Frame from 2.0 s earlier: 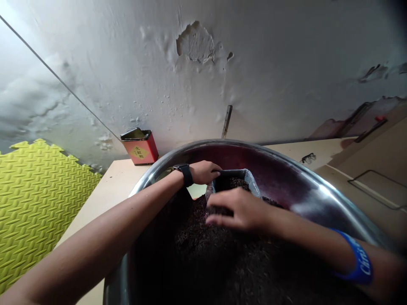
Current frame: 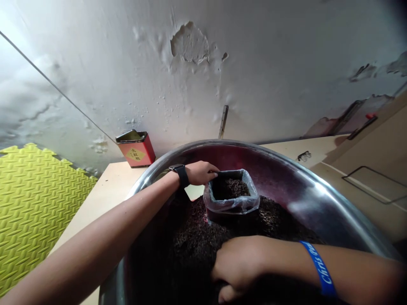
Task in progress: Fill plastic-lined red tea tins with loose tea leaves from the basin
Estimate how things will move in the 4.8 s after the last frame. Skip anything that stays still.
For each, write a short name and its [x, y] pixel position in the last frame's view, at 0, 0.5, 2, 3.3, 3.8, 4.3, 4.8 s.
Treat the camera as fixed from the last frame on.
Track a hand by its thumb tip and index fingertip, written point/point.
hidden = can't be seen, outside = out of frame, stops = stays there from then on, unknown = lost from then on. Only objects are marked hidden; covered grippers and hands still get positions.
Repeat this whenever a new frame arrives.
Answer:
clear plastic liner bag: [231, 193] [230, 199] [231, 200] [228, 201] [226, 200] [223, 200] [231, 195]
right hand: outside/[223, 284] [221, 184]/[218, 182] [248, 191]/[228, 193] [239, 196]/[221, 200] [241, 198]/[224, 201] [232, 203]/[220, 204] outside/[171, 275]

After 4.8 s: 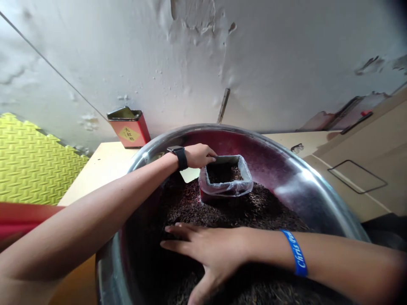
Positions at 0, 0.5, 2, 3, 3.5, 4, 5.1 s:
red tea tin: hidden hidden outside outside outside [38, 304] [104, 172]
red tea tin: hidden hidden outside outside outside outside [76, 161]
red tea tin: hidden [52, 191] [52, 191] [52, 191] [57, 215] [75, 196] [133, 140]
clear plastic liner bag: hidden hidden outside outside outside [12, 301] [100, 156]
left hand: [215, 161]/[217, 164] [215, 161]/[217, 162] [216, 159]/[216, 159] [213, 159]/[214, 159] [66, 205]/[88, 171] [46, 230]/[73, 189] [105, 138]/[117, 139]
right hand: outside/[165, 243] outside/[169, 290] [222, 298]/[195, 273] [220, 164]/[227, 165] [221, 168]/[220, 167] [219, 171]/[218, 169] [224, 168]/[222, 169]

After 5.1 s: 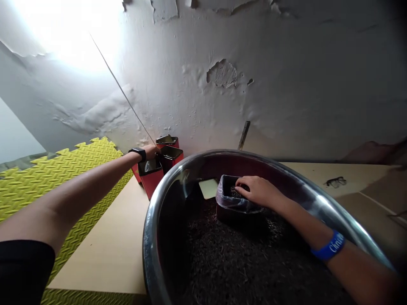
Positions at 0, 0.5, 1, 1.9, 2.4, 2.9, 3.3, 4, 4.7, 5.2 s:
red tea tin: [137, 169] [139, 158] stops
left hand: [156, 155]/[161, 156] [170, 144]/[175, 145] [240, 173]/[238, 176] [232, 166]/[235, 176] [235, 175]/[233, 180] [236, 176]/[234, 181] [235, 176]/[234, 180] [231, 169]/[232, 178] [230, 170]/[226, 183] [228, 169]/[224, 183]
right hand: [237, 187]/[237, 188] [232, 192]/[229, 193] outside/[217, 268] [229, 188]/[228, 181] [211, 287]/[197, 243] outside/[206, 291] [229, 297]/[210, 285] [239, 184]/[232, 183] outside/[238, 283] [222, 197]/[223, 199]

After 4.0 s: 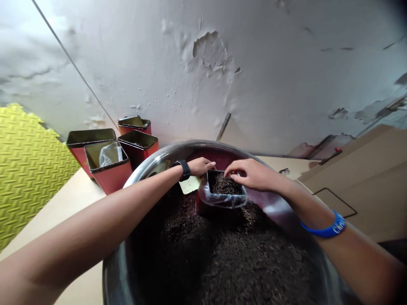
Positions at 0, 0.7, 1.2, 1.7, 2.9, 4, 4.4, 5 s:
clear plastic liner bag: [222, 191] [223, 189] [218, 190] [224, 188] [244, 173] [226, 172] [230, 179] [232, 165]
left hand: [217, 163]/[216, 172] [215, 164]/[209, 177] [213, 162]/[208, 177] [215, 163]/[210, 179] [241, 184]/[244, 173] [224, 147]/[223, 145] [217, 163]/[217, 163] [225, 167]/[227, 168]
right hand: [229, 181]/[220, 179] outside/[226, 282] [215, 197]/[214, 199] [238, 172]/[232, 181] [231, 160]/[229, 157] [227, 171]/[222, 173] [234, 187]/[227, 183] [236, 175]/[225, 167]

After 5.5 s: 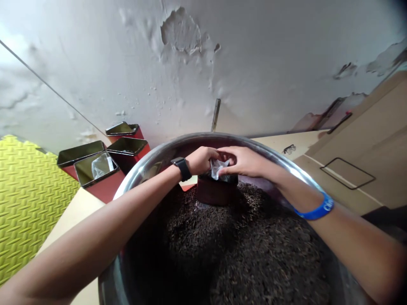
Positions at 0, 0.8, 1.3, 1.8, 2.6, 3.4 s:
black tin lid with gold underside: [188, 183] hidden hidden [226, 162] [221, 173] hidden
right hand: [220, 171]/[216, 153] [230, 157]/[225, 154] [232, 170]/[228, 168] [233, 164]/[232, 162] [224, 190]/[219, 156] outside

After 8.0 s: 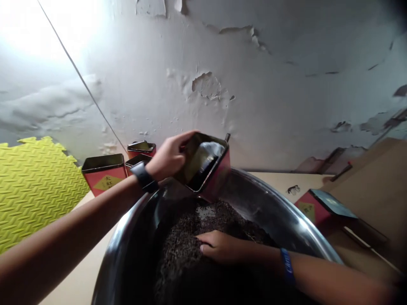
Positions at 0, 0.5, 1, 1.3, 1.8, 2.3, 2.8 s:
red tea tin: [205, 165] [216, 198] [218, 205] [217, 205] [223, 202] stops
clear plastic liner bag: [206, 159] [218, 200] [220, 197] [221, 196] [224, 193] [239, 193] [235, 182]
black tin lid with gold underside: hidden hidden hidden hidden hidden [223, 183] [189, 184]
left hand: [192, 156]/[205, 136] [218, 185]/[227, 181] [223, 190]/[229, 188] [223, 190]/[229, 188] [223, 178]/[224, 180] [224, 176]/[224, 174] [200, 171]/[196, 176]

